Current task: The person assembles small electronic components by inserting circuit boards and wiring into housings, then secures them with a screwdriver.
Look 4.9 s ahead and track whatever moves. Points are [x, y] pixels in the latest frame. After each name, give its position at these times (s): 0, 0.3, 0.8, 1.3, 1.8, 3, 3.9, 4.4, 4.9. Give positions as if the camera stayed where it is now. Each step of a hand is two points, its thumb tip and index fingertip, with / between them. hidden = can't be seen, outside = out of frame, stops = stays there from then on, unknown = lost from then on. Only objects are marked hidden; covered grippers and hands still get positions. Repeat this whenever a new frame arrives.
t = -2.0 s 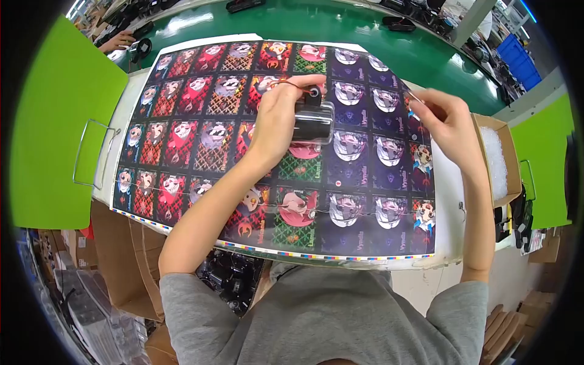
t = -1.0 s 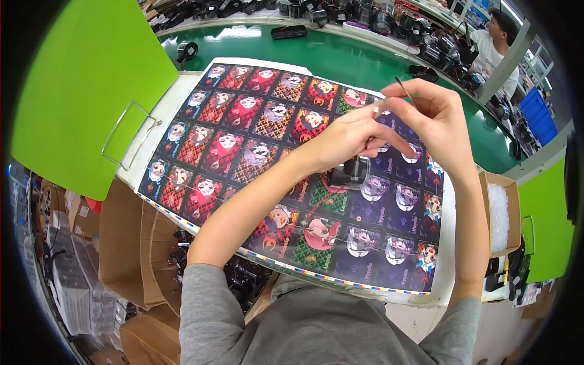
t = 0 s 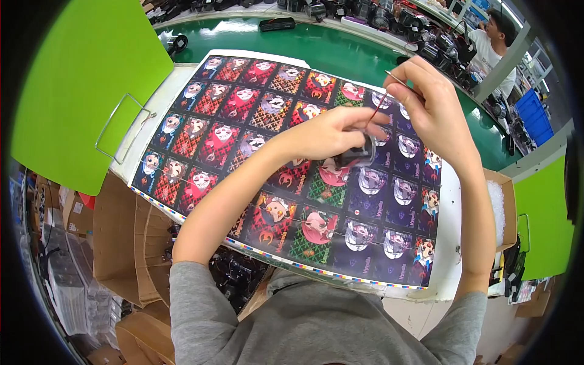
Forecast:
black and clear housing with red wires: [354, 151] [355, 155] [370, 142] [363, 151] [355, 144] [344, 112] [351, 123] [351, 125] [338, 130]
thin metal screwdriver tool: [399, 81] [392, 79] [404, 72] [405, 77] [406, 82] [368, 113] [361, 121] [362, 114] [376, 95]
left hand: [364, 142]/[386, 120] [366, 142]/[362, 124] [374, 126]/[367, 118] [370, 136]/[372, 124] [364, 137]/[369, 122] [343, 112]/[346, 96] [345, 113]/[347, 97] [338, 103]/[344, 98] [322, 90]/[334, 105]
right hand: [394, 86]/[398, 84] [390, 86]/[391, 83] [401, 79]/[402, 78] [391, 81]/[394, 78] [398, 81]/[398, 84] [364, 120]/[352, 103] [358, 120]/[353, 101] [364, 106]/[355, 100] [381, 97]/[373, 91]

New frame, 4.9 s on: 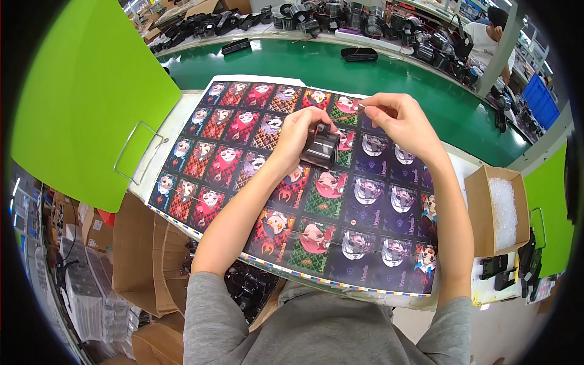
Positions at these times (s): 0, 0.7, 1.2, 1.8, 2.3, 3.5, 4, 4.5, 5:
black and clear housing with red wires: [321, 147] [293, 83] [224, 67] stops
black and clear housing with red wires: hidden hidden hidden hidden hidden [338, 257] [366, 195] stops
thin metal screwdriver tool: [365, 107] [373, 100] [401, 126] [439, 190] hidden [445, 188] [417, 155] [403, 119] [394, 124]
left hand: [314, 108]/[327, 122] [297, 75]/[283, 55] [281, 306]/[308, 286] [269, 267]/[266, 262] [274, 273]/[260, 264] [334, 273]/[345, 226] [364, 148]/[376, 147] [369, 135]/[374, 132] [363, 132]/[370, 131]
right hand: [369, 108]/[363, 104] [375, 104]/[371, 92] [403, 133]/[401, 128] [439, 197]/[441, 194] [445, 187]/[447, 189] [436, 191]/[439, 192] [410, 164]/[406, 155] [385, 121]/[377, 121] [376, 130]/[371, 125]

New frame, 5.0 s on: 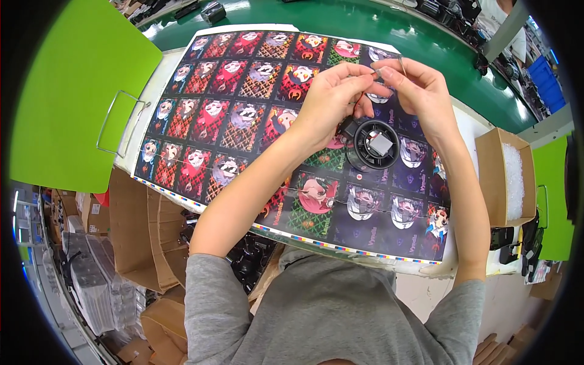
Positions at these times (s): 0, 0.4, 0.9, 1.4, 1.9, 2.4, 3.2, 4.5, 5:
black and clear housing with red wires: [371, 143] [372, 143] [378, 97] [411, 125] [407, 120] [391, 102] [390, 118] [379, 117] [389, 120]
thin metal screwdriver tool: [403, 68] [401, 60] [431, 45] [440, 36] [468, 53] [456, 63] [411, 95] [390, 96] [407, 96]
left hand: [368, 75]/[375, 75] [377, 76]/[373, 71] [370, 94]/[366, 71] [421, 136]/[401, 106] [409, 138]/[405, 104] [417, 117]/[383, 74] [391, 101]/[390, 86] [384, 94]/[386, 83] [391, 103]/[394, 88]
right hand: [384, 73]/[376, 69] [387, 67]/[383, 67] [421, 46]/[427, 44] [434, 42]/[431, 45] [457, 57]/[450, 61] [446, 61]/[442, 66] [415, 99]/[401, 86] [398, 113]/[399, 92] [419, 97]/[412, 89]

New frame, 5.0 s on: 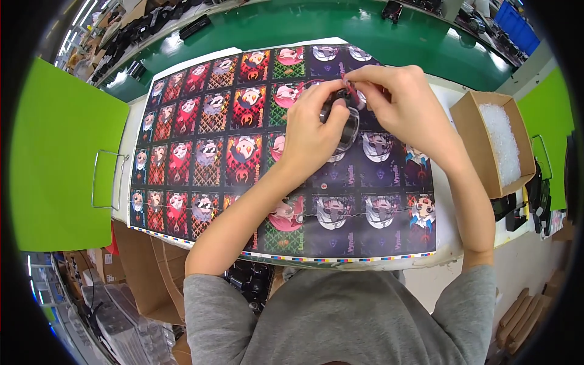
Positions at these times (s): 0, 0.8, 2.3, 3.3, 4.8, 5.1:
black and clear housing with red wires: [342, 120] [335, 109] [323, 141] [336, 116] [334, 112] [330, 113]
thin metal screwdriver tool: [354, 89] [363, 88] [338, 88] [348, 81] [336, 89] [338, 89]
left hand: [341, 102]/[341, 84] [338, 96]/[350, 79] [296, 58]/[300, 51] [335, 98]/[331, 84] [327, 90]/[327, 77] [327, 91]/[329, 77]
right hand: [367, 87]/[358, 80] [366, 96]/[354, 92] [327, 98]/[327, 90] [342, 87]/[340, 81] [348, 93]/[338, 79] [350, 89]/[341, 79]

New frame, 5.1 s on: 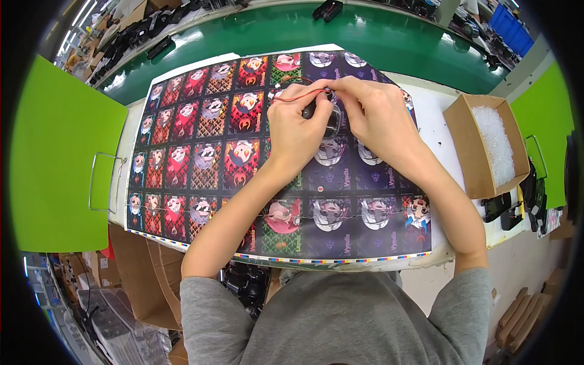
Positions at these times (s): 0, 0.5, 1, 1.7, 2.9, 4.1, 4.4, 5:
black and clear housing with red wires: [327, 118] [324, 123] [323, 129] [318, 130] [320, 137] [320, 106] [349, 120] [336, 126]
thin metal screwdriver tool: [334, 94] [393, 71] [485, 143] [488, 144] [330, 68] [342, 39] [340, 38] [361, 24]
left hand: [323, 96]/[326, 82] [323, 91]/[331, 86] [306, 73]/[319, 63] [297, 68]/[310, 67] [318, 88]/[316, 86] [338, 116]/[319, 89] [351, 130]/[336, 98] [338, 110]/[340, 86]
right hand: [346, 94]/[338, 84] [408, 77]/[411, 74] [478, 146]/[485, 147] [486, 147]/[490, 152] [329, 76]/[320, 68] [334, 44]/[338, 41] [338, 47]/[338, 43] [348, 29]/[348, 33]

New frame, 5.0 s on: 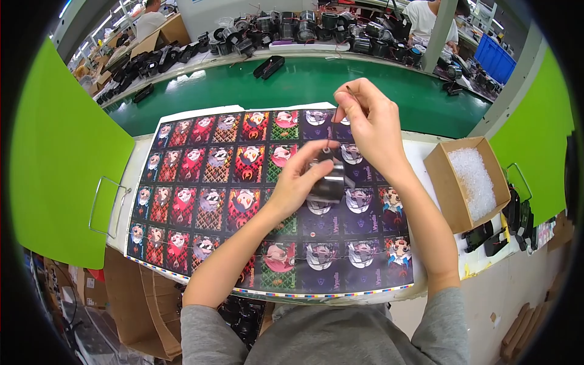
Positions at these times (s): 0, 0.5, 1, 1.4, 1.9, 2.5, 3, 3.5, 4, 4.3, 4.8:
black and clear housing with red wires: [327, 180] [316, 166] [314, 166] [303, 153] [305, 157] [304, 153] [316, 149] [311, 151] [305, 159] [303, 158] [301, 156]
thin metal screwdriver tool: [350, 90] [336, 113] [320, 135] [310, 134] [313, 140] [310, 143] [320, 139] [319, 138] [311, 139] [318, 129] [321, 138]
left hand: [329, 165]/[331, 144] [311, 148]/[312, 133] [306, 144]/[309, 135] [297, 136]/[299, 124] [305, 143]/[304, 129] [300, 144]/[300, 133] [306, 147]/[307, 131] [302, 143]/[306, 128] [298, 140]/[304, 128] [293, 139]/[300, 127] [298, 153]/[289, 110]
right hand: [340, 95]/[339, 98] [321, 120]/[317, 115] [317, 139]/[313, 135] [325, 142]/[309, 129] [321, 146]/[314, 141] [317, 140]/[311, 136] [325, 138]/[319, 134] [323, 139]/[314, 133] [318, 136]/[310, 130] [325, 136]/[320, 133] [328, 142]/[320, 135]

